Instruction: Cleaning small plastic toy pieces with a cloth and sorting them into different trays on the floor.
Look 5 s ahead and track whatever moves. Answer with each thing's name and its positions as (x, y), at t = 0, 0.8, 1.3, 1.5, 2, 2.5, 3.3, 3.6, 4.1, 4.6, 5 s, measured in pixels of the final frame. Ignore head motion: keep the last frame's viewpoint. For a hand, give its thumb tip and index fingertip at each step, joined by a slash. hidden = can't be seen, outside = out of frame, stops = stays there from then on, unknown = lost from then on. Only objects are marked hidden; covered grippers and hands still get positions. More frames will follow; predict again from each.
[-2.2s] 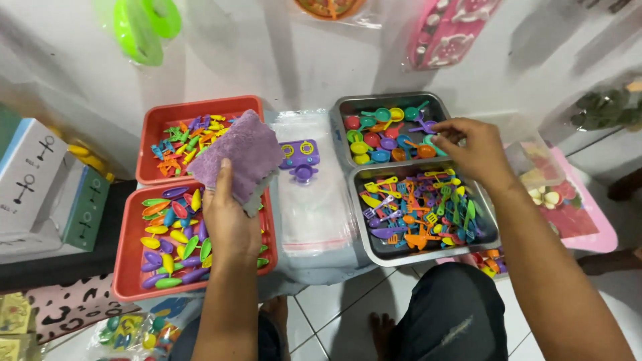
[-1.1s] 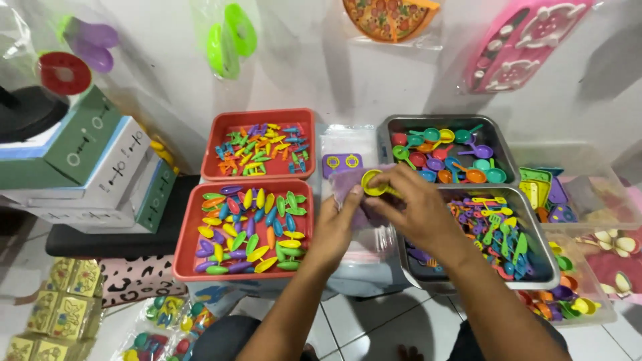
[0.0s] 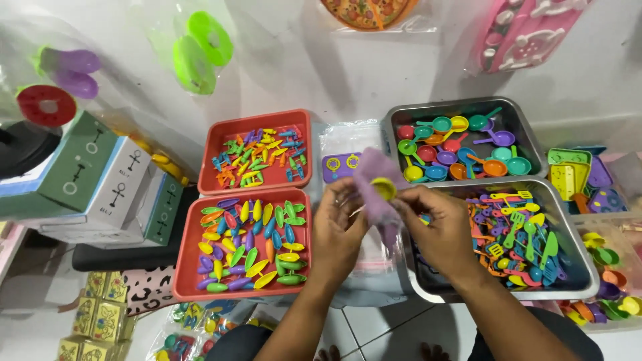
purple and grey cloth: (379, 189) (372, 206) (370, 198) (366, 198) (386, 220) (385, 233) (288, 179) (301, 183) (312, 179) (341, 186) (371, 207)
yellow toy pan: (383, 189) (374, 190) (368, 191) (367, 193) hidden hidden (379, 214) (382, 167) stops
purple toy utensil set: (441, 246) (441, 246) (441, 246) (441, 246) (441, 246) (441, 246) (441, 246) (441, 246) (436, 242) (440, 200) (380, 198)
left hand: (376, 210)/(360, 178) (364, 209)/(361, 205) (363, 199)/(376, 208) (358, 207)/(365, 205) (383, 219)/(380, 225) (388, 220)/(370, 238) (260, 178)/(275, 159) (263, 175)/(287, 162) (280, 174)/(296, 161) (309, 176)/(329, 170) (351, 192)/(369, 192)
right hand: (391, 204)/(390, 207) (384, 216)/(384, 218) (379, 220)/(369, 219) (383, 219)/(382, 223) (402, 214)/(393, 202) (413, 220)/(397, 203) (389, 221)/(391, 216) (419, 195)/(416, 174) (450, 236)/(439, 220) (470, 197)/(477, 185) (388, 224)/(391, 218)

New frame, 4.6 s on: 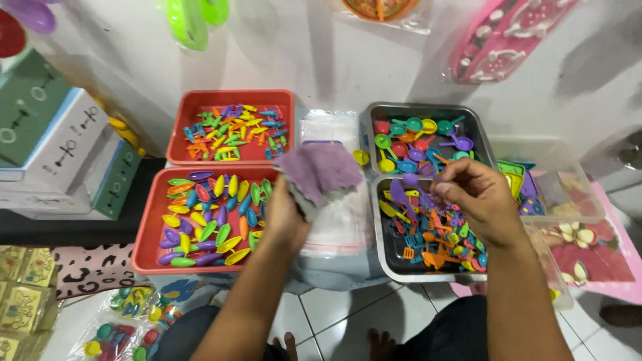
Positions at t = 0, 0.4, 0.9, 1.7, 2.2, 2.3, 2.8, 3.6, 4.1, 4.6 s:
purple and grey cloth: (319, 174) (349, 195) (368, 199) (365, 201) (372, 221) (374, 222) (375, 226) (369, 207) (343, 180) (360, 207)
purple toy utensil set: (411, 193) (361, 185) (382, 190) (389, 189) (388, 227) (389, 230) (389, 241) (387, 229) (390, 200) (383, 188)
left hand: (289, 162)/(308, 159) (332, 179)/(348, 181) (352, 194)/(367, 194) (337, 195)/(353, 191) (372, 220)/(375, 213) (376, 216)/(372, 224) (371, 217)/(366, 235) (371, 219)/(370, 212) (333, 187)/(332, 192) (365, 201)/(362, 208)
right hand: (439, 190)/(445, 181) (367, 209)/(371, 203) (399, 181)/(397, 172) (419, 172)/(415, 165) (386, 200)/(387, 185) (391, 198)/(392, 187) (386, 208)/(378, 202) (388, 201)/(385, 193) (415, 190)/(410, 183) (384, 200)/(388, 189)

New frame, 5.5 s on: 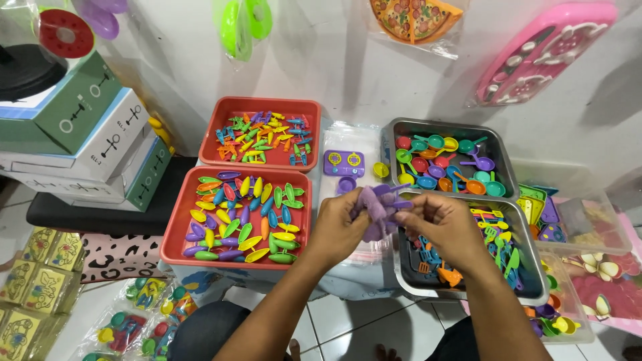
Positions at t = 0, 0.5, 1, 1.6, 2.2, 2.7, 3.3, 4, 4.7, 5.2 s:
purple and grey cloth: (372, 212) (368, 208) (385, 215) (365, 209) (373, 223) (374, 222) (388, 223) (389, 213) (382, 204) (308, 175)
purple toy utensil set: (392, 203) (403, 199) (428, 166) (383, 188) (404, 225) (405, 225) (411, 206) (411, 195) (394, 230) (380, 218)
left hand: (367, 213)/(376, 216) (356, 210)/(374, 200) (371, 214)/(381, 190) (369, 196)/(369, 193) (384, 212)/(381, 189) (353, 189)/(382, 201) (373, 195)/(392, 202) (379, 211)/(389, 200) (389, 217)/(377, 222) (251, 147)/(300, 151)
right hand: (401, 218)/(402, 214) (428, 199)/(430, 182) (438, 185)/(441, 178) (381, 215)/(410, 203) (394, 218)/(394, 209) (395, 213)/(392, 194) (418, 192)/(420, 186) (405, 204)/(407, 194) (406, 211)/(406, 208) (393, 215)/(391, 212)

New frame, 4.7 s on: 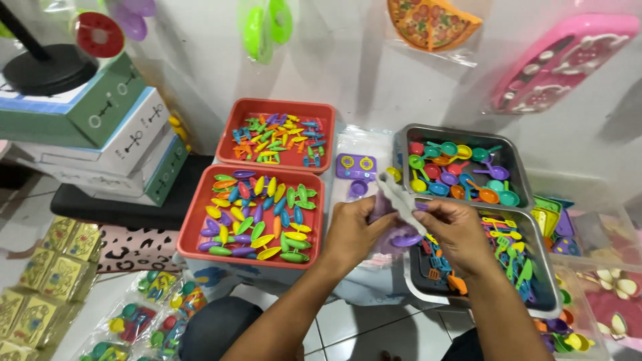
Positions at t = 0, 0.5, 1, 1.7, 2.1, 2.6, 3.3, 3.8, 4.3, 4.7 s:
purple and grey cloth: (394, 208) (322, 177) (381, 208) (419, 212) (445, 197) (445, 201) (387, 211) (405, 212) stops
purple toy utensil set: (405, 235) (390, 222) hidden hidden (357, 203) stops
small yellow toy piece: hidden hidden hidden hidden hidden hidden (385, 200) (393, 204) (402, 223) (397, 222)
left hand: (400, 220)/(389, 226) (268, 148)/(314, 153) (382, 209)/(383, 208) (382, 233)/(395, 207) (272, 137)/(275, 128) (295, 139)/(292, 137) (383, 200)/(371, 188) (390, 210)/(381, 191) (388, 215)/(386, 197) (391, 218)/(390, 201)
right hand: (417, 216)/(417, 213) (403, 219)/(401, 216) (406, 211)/(404, 207) (430, 205)/(428, 196) (463, 187)/(459, 174) (463, 188)/(454, 177) (416, 205)/(403, 201) (410, 212)/(409, 201) (407, 212)/(410, 201) (404, 223)/(407, 207)

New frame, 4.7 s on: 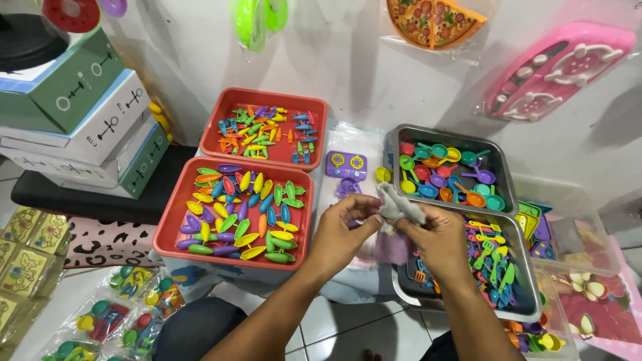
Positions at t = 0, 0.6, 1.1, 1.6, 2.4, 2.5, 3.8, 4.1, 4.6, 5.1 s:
purple and grey cloth: (398, 221) (400, 220) (395, 217) (401, 222) (384, 211) (384, 207) (400, 213) (391, 219) stops
small yellow toy piece: (388, 226) (392, 228) (385, 222) (387, 210) (380, 197) (383, 199) hidden (396, 205) (386, 204) (377, 203)
left hand: (383, 222)/(382, 204) (384, 227)/(383, 204) (380, 223)/(375, 206) (380, 215)/(375, 199) (375, 204)/(371, 198) (379, 210)/(375, 204) (373, 228)/(384, 224) (365, 222)/(377, 207) (379, 220)/(380, 208) (385, 217)/(381, 207)
right hand: (395, 227)/(399, 211) (402, 220)/(402, 204) (396, 216)/(396, 207) (462, 184)/(408, 195) (401, 216)/(391, 207) (386, 218)/(385, 202) (394, 217)/(398, 210) (389, 221)/(387, 217) (395, 210)/(393, 222) (411, 214)/(395, 229)

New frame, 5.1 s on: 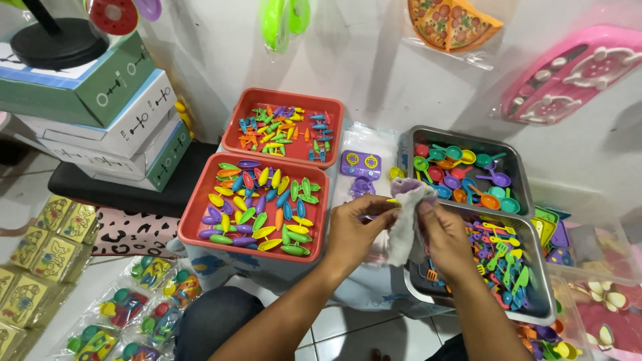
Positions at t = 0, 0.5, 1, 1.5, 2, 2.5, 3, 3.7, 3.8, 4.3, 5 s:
purple and grey cloth: (407, 216) (406, 226) (484, 202) (471, 204) (453, 201) (459, 204) (455, 208) (453, 207) (437, 209) (397, 211) (404, 227)
small yellow toy piece: (392, 202) (405, 201) (376, 180) (369, 193) stops
small blue toy piece: hidden hidden hidden hidden hidden hidden hidden (363, 200) (389, 202) hidden hidden
left hand: (400, 215)/(396, 206) (398, 213)/(404, 201) (371, 182)/(375, 179) (327, 170)/(333, 158) (270, 215)/(261, 194) (278, 199)/(273, 183) (282, 191)/(274, 178) (357, 208)/(365, 186) (383, 212)/(391, 195) (387, 211)/(389, 207) (392, 230)/(390, 212)
right hand: (426, 213)/(410, 228) (416, 207)/(406, 204) (485, 183)/(491, 179) (489, 194)/(485, 186) (469, 191)/(468, 179) (475, 194)/(476, 189) (468, 198)/(465, 190) (456, 195)/(457, 191) (431, 200)/(434, 195) (405, 232)/(402, 213) (411, 233)/(410, 215)

